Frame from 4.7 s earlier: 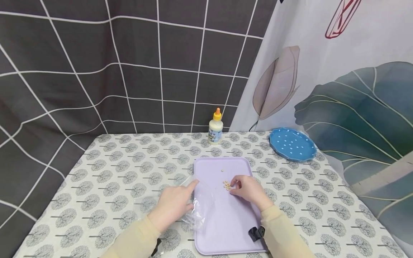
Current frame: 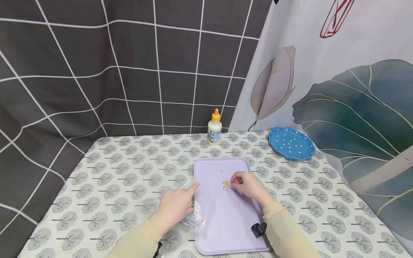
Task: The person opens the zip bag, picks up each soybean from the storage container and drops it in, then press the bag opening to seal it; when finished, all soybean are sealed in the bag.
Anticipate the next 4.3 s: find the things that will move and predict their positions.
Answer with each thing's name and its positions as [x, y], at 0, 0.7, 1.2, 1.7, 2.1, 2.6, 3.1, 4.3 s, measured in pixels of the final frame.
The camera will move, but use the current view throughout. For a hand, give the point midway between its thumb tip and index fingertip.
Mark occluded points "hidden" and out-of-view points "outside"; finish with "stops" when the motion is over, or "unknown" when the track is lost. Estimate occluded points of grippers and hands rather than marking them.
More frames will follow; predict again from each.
soybean: hidden [228, 185] [228, 184] [221, 187] [212, 194] hidden hidden hidden
right hand: [233, 186] [231, 187] [231, 187] [223, 191] [214, 196] [218, 194] [225, 191] [230, 191]

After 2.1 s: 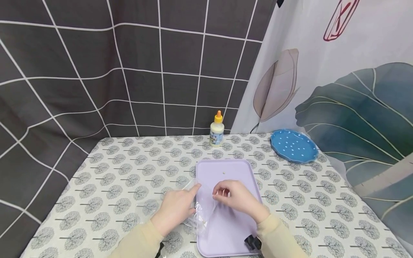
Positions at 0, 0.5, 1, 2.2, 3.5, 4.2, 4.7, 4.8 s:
soybean: hidden hidden hidden [228, 191] [225, 188] [213, 195] hidden hidden
right hand: [216, 198] [220, 196] [227, 193] [232, 193] [227, 190] [216, 197] [222, 195] [223, 194]

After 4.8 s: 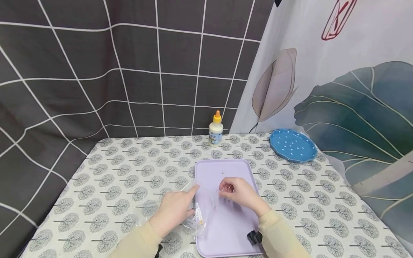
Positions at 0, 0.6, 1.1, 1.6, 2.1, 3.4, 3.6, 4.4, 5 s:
soybean: hidden hidden hidden [227, 189] [227, 189] [212, 195] hidden hidden hidden
right hand: [222, 195] [229, 192] [233, 192] [230, 191] [230, 191] [215, 197] [217, 196] [228, 189] [231, 187]

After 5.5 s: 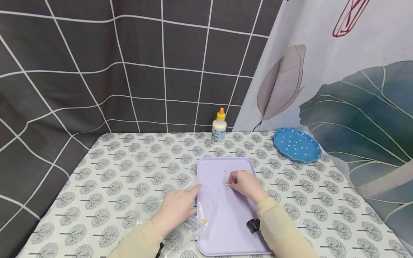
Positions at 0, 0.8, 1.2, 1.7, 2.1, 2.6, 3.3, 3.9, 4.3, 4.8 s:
soybean: [229, 184] [233, 185] [222, 189] [213, 196] hidden hidden hidden hidden hidden hidden
right hand: [232, 186] [235, 188] [224, 192] [216, 197] [221, 192] [230, 186] [230, 177] stops

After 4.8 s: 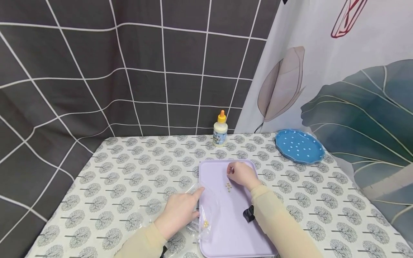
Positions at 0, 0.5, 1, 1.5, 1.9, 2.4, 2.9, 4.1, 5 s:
soybean: [228, 174] [229, 176] [231, 178] [223, 187] [214, 197] hidden hidden hidden hidden
soybean: hidden hidden hidden hidden hidden hidden hidden [230, 187] [217, 194]
right hand: [231, 177] [233, 178] [234, 180] [226, 190] [218, 198] [225, 191] [236, 186] [234, 189] [220, 196]

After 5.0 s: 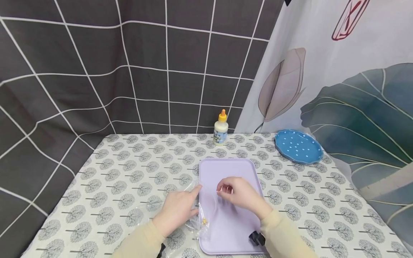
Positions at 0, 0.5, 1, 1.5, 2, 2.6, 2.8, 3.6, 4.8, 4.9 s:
soybean: hidden hidden hidden hidden [228, 188] [228, 186] [227, 187] [212, 195] hidden hidden
right hand: [220, 194] [219, 195] [225, 191] [231, 187] [231, 190] [231, 188] [229, 189] [215, 198] [232, 187] [231, 187]

